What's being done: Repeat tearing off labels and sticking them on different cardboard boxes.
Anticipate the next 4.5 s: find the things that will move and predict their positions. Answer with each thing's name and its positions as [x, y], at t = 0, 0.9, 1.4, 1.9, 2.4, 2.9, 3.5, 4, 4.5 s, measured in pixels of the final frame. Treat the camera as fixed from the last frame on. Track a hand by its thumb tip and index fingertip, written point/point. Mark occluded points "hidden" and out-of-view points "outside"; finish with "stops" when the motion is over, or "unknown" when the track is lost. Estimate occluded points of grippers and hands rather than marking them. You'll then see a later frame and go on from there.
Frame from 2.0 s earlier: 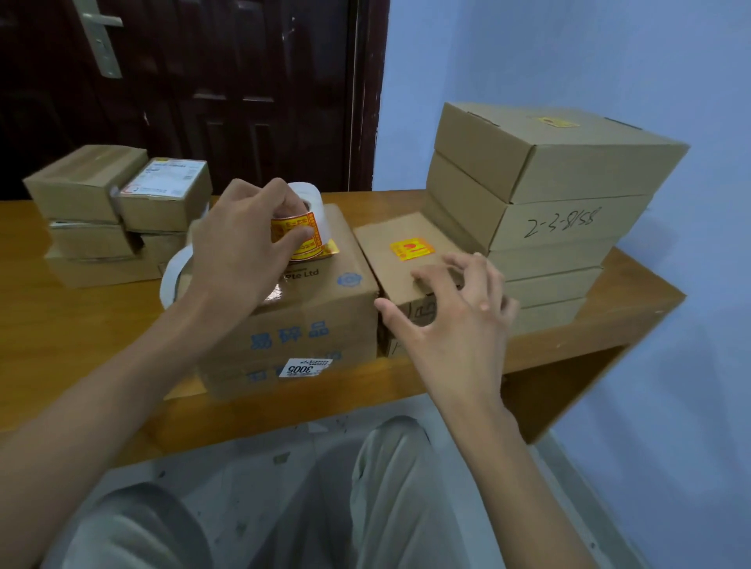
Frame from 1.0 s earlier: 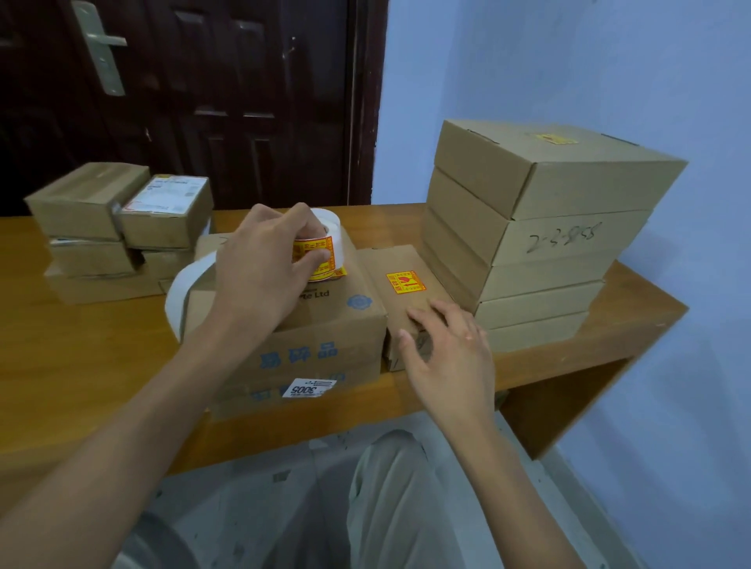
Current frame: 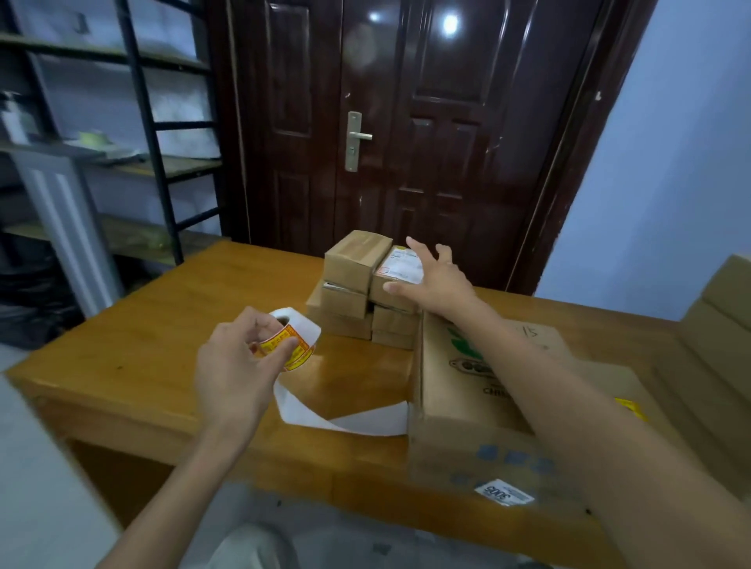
roll of red and yellow labels: [290, 337] [302, 336] [300, 342] [298, 340] [297, 338] [299, 304] [353, 287] [364, 335] [365, 335]
small box with white shipping label: [399, 277] [401, 274] [403, 270] [407, 257] [442, 251] [471, 347] [477, 353] stops
left hand: [296, 337]/[279, 335] [308, 350]/[298, 341] [307, 345]/[296, 340] [305, 345]/[293, 338] [303, 345]/[289, 338] [307, 311]/[286, 302] [364, 263]/[323, 249] [359, 286]/[320, 303] [374, 360]/[346, 287]
right hand: [384, 287]/[410, 240] [390, 294]/[410, 254] [393, 289]/[412, 249] [395, 283]/[416, 238] [432, 275]/[448, 226] [491, 400]/[476, 311] [362, 316]/[377, 261] [350, 357]/[377, 293] [375, 348]/[395, 288]

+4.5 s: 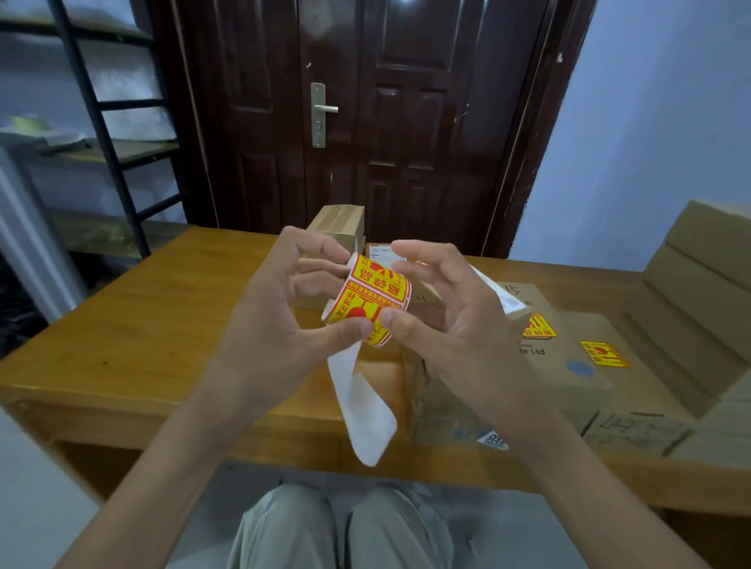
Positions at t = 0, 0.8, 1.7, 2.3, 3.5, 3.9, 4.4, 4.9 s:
roll of red and yellow labels: [370, 299] [363, 315] [401, 320] [391, 280] [379, 287] stops
red and yellow fragile sticker: hidden [386, 297] [442, 281] [488, 236] [465, 272] [468, 278] [470, 281] [470, 285]
left hand: [384, 320]/[347, 253] [399, 339]/[369, 255] [421, 347]/[405, 263] [405, 296]/[384, 234] [392, 296]/[371, 245] stops
right hand: [380, 312]/[394, 251] [389, 300]/[389, 280] [456, 274]/[447, 283] [509, 236]/[495, 236] [461, 263]/[460, 243] [460, 268]/[463, 246] [461, 271]/[464, 248] [468, 258]/[473, 251]

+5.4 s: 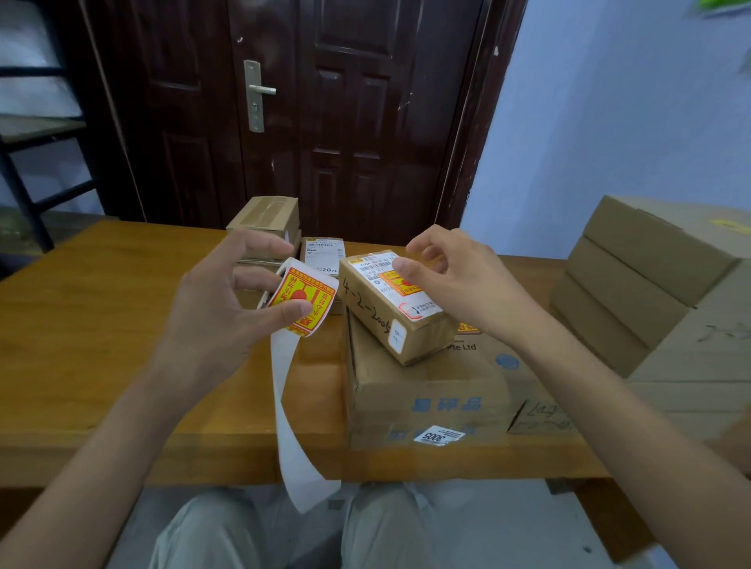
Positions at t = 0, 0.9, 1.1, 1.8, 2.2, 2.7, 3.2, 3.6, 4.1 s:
roll of red and yellow labels: [300, 297] [135, 360] [127, 390] [166, 389] [178, 383] [224, 369] [250, 360] [245, 360] [240, 361]
small box with white shipping label: [397, 305] [249, 363] [260, 366] [281, 370] [272, 371] [283, 372] [310, 368] stops
red and yellow fragile sticker: [401, 283] [264, 351] [274, 358] [290, 358] [283, 356] [293, 354] [316, 353] stops
left hand: [314, 307]/[291, 251] [155, 364]/[114, 318] [149, 401]/[107, 352] [185, 393]/[149, 349] [195, 387]/[162, 345] [240, 370]/[216, 338] [267, 370]/[242, 347] [262, 367]/[230, 346] [252, 362]/[222, 336]
right hand: [394, 255]/[405, 247] [211, 403]/[265, 357] [221, 400]/[270, 368] [247, 407]/[283, 375] [246, 412]/[276, 351] [299, 362]/[276, 331] [298, 365]/[272, 316] [299, 368]/[274, 323] [319, 276]/[315, 232]

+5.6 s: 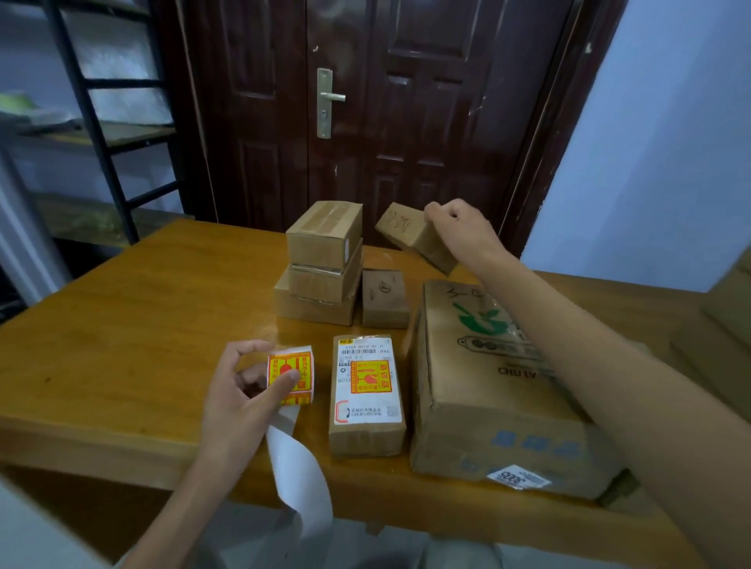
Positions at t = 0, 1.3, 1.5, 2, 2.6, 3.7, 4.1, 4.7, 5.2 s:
roll of red and yellow labels: [290, 375] [345, 347] [358, 352] [400, 353] [411, 346] [367, 358] [379, 371] [374, 317] [367, 320]
small oblong taped box: [417, 236] [515, 307] [516, 308] [492, 324] stops
red and yellow fragile sticker: hidden hidden hidden hidden hidden [397, 356] [420, 325] [491, 262] [478, 281]
left hand: [297, 376]/[274, 349] [355, 317]/[321, 294] [374, 325]/[339, 296] [405, 311]/[379, 295] [417, 366]/[385, 277] [381, 376]/[373, 300] [391, 385]/[385, 306] [383, 336]/[364, 260] [376, 336]/[358, 268]
right hand: [427, 205]/[428, 220] [532, 271]/[530, 263] [538, 272]/[514, 288] [519, 259]/[517, 237] [403, 363]/[406, 303] [395, 355]/[388, 351] [434, 319]/[434, 337] [521, 245]/[519, 257] [498, 275]/[497, 282]

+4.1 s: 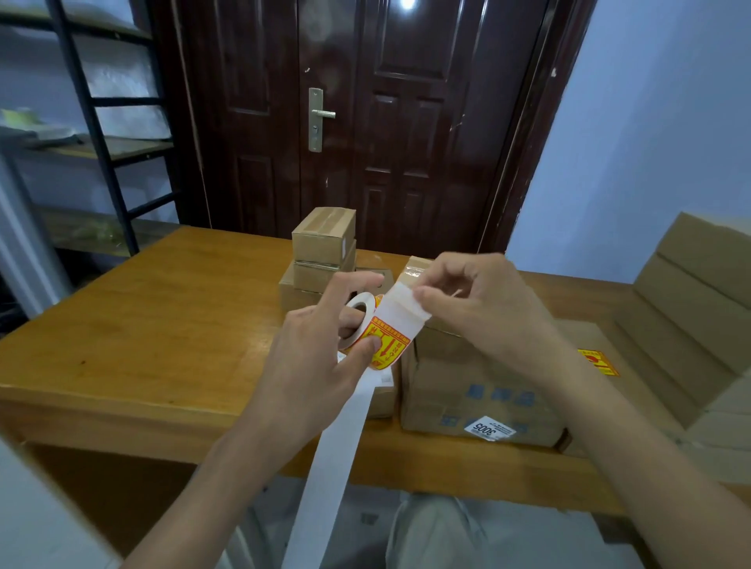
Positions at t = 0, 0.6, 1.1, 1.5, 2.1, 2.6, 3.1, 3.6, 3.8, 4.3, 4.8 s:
roll of red and yellow labels: [375, 328] [371, 288] [365, 293] [377, 289] [374, 290] [330, 289] [254, 301] [216, 322] [221, 327] [236, 324] [237, 323]
small oblong taped box: [422, 282] [422, 282] [422, 282] [422, 282] [422, 282] [441, 288] [349, 297] [340, 323] [343, 324] [351, 348] [376, 334]
red and yellow fragile sticker: [406, 300] [464, 253] [454, 268] [455, 276] [451, 279] [447, 277] [366, 286] [361, 314] [370, 313] [376, 315] [382, 317]
left hand: [385, 342]/[379, 278] [378, 302]/[363, 246] [372, 305]/[357, 254] [385, 300]/[368, 247] [380, 300]/[366, 250] [335, 294]/[315, 245] [258, 301]/[224, 252] [222, 328]/[186, 276] [226, 334]/[193, 282] [240, 330]/[211, 278] [240, 330]/[209, 279]
right hand: [416, 290]/[416, 302] [484, 237]/[482, 246] [467, 261]/[466, 267] [458, 273]/[452, 274] [455, 283]/[448, 277] [468, 322]/[441, 274] [358, 344]/[363, 280] [310, 356]/[356, 315] [313, 355]/[356, 300] [317, 372]/[328, 320] [317, 320]/[329, 326]

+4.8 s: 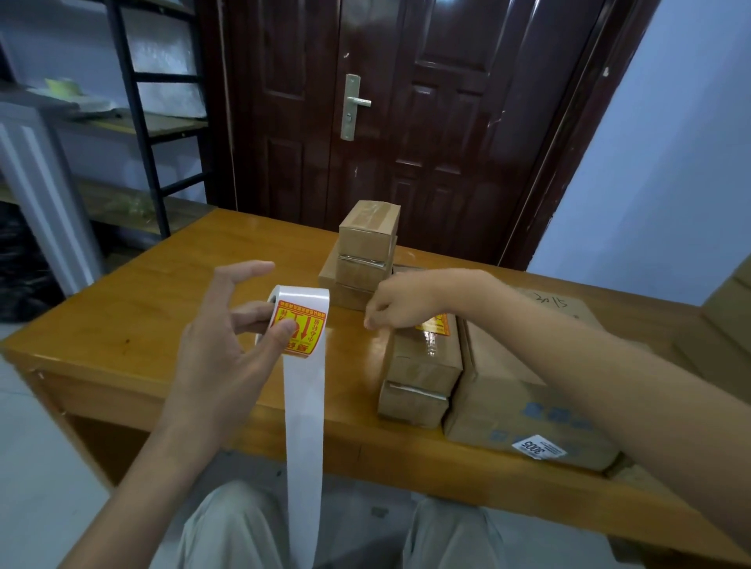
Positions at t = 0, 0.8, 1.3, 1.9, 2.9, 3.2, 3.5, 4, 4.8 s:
roll of red and yellow labels: [298, 320] [278, 330] [358, 336] [489, 402] [430, 450] [417, 451] [414, 454] [416, 456] [451, 440]
small taped box with handwriting: [370, 230] [369, 230] [505, 303] [522, 317] stops
red and yellow fragile sticker: hidden hidden hidden hidden hidden hidden [431, 439] [434, 442] [498, 389]
left hand: [301, 328]/[272, 273] [281, 337]/[254, 286] [367, 337]/[343, 269] [522, 380]/[491, 340] [429, 441]/[403, 393] [424, 439]/[400, 396] [428, 443]/[406, 399] [431, 454]/[410, 399] [457, 436]/[443, 364]
right hand: [364, 319]/[373, 326] [336, 229]/[358, 206] [478, 329]/[501, 276] [485, 399]/[475, 355] [448, 434]/[448, 411] [435, 433]/[437, 427] [443, 435]/[434, 435] [440, 447]/[441, 450] [525, 381]/[523, 402]

